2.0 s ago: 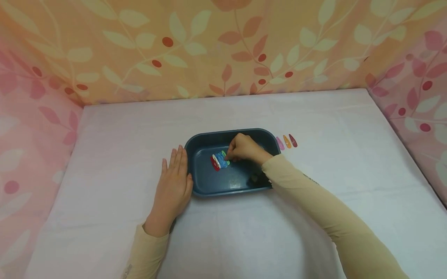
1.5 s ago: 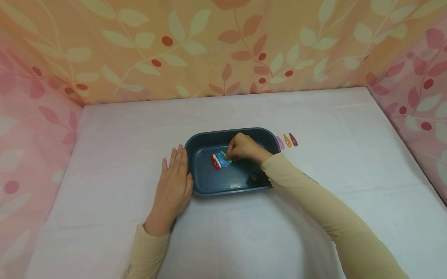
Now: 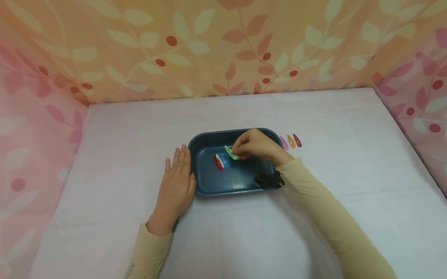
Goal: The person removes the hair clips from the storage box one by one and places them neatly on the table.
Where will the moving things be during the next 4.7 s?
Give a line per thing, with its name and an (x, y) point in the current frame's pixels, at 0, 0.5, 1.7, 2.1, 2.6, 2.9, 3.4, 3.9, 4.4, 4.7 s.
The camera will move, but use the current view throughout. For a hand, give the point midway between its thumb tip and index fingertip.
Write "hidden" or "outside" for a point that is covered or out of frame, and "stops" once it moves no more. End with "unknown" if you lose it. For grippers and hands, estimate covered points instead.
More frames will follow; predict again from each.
green hair clip: (231, 153) (237, 148) (257, 141) (265, 140) (277, 137) (284, 133) (292, 131) (299, 130) (303, 133) (303, 135)
right hand: (232, 153) (238, 147) (260, 142) (267, 141) (279, 137) (287, 134) (294, 131) (302, 131) (307, 133) (306, 135)

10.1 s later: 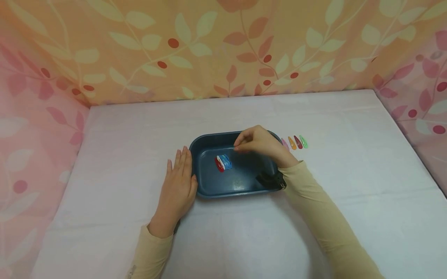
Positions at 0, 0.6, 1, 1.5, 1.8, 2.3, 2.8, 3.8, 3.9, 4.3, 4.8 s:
blue hair clip: (228, 161) (228, 161) (228, 161) (228, 161) (230, 162) (232, 162) (232, 156) (238, 153) (238, 153) (242, 152) (245, 151)
right hand: (234, 148) (230, 158) (231, 160) (229, 162) (230, 164) (231, 162) (232, 156) (238, 153) (239, 153) (242, 153) (245, 152)

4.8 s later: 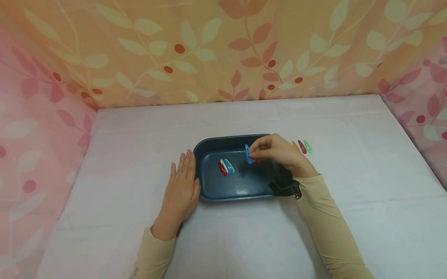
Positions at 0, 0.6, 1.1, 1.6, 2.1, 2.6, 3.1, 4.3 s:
blue hair clip: (249, 154) (262, 149) (269, 147) (279, 143) (291, 138) (302, 135) (311, 135) (314, 145)
right hand: (249, 155) (263, 150) (271, 149) (280, 146) (292, 140) (304, 137) (313, 136) (314, 144)

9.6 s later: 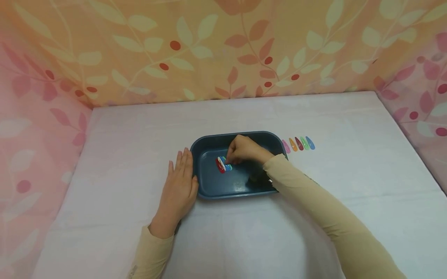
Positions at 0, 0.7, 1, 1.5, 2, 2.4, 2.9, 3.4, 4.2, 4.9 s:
green hair clip: (228, 162) (231, 163) (231, 163) (230, 159) (237, 154) (247, 150) (260, 148) (274, 145) (293, 138) (308, 136)
right hand: (226, 162) (228, 163) (229, 162) (228, 158) (235, 153) (246, 149) (260, 147) (274, 145) (294, 137) (309, 134)

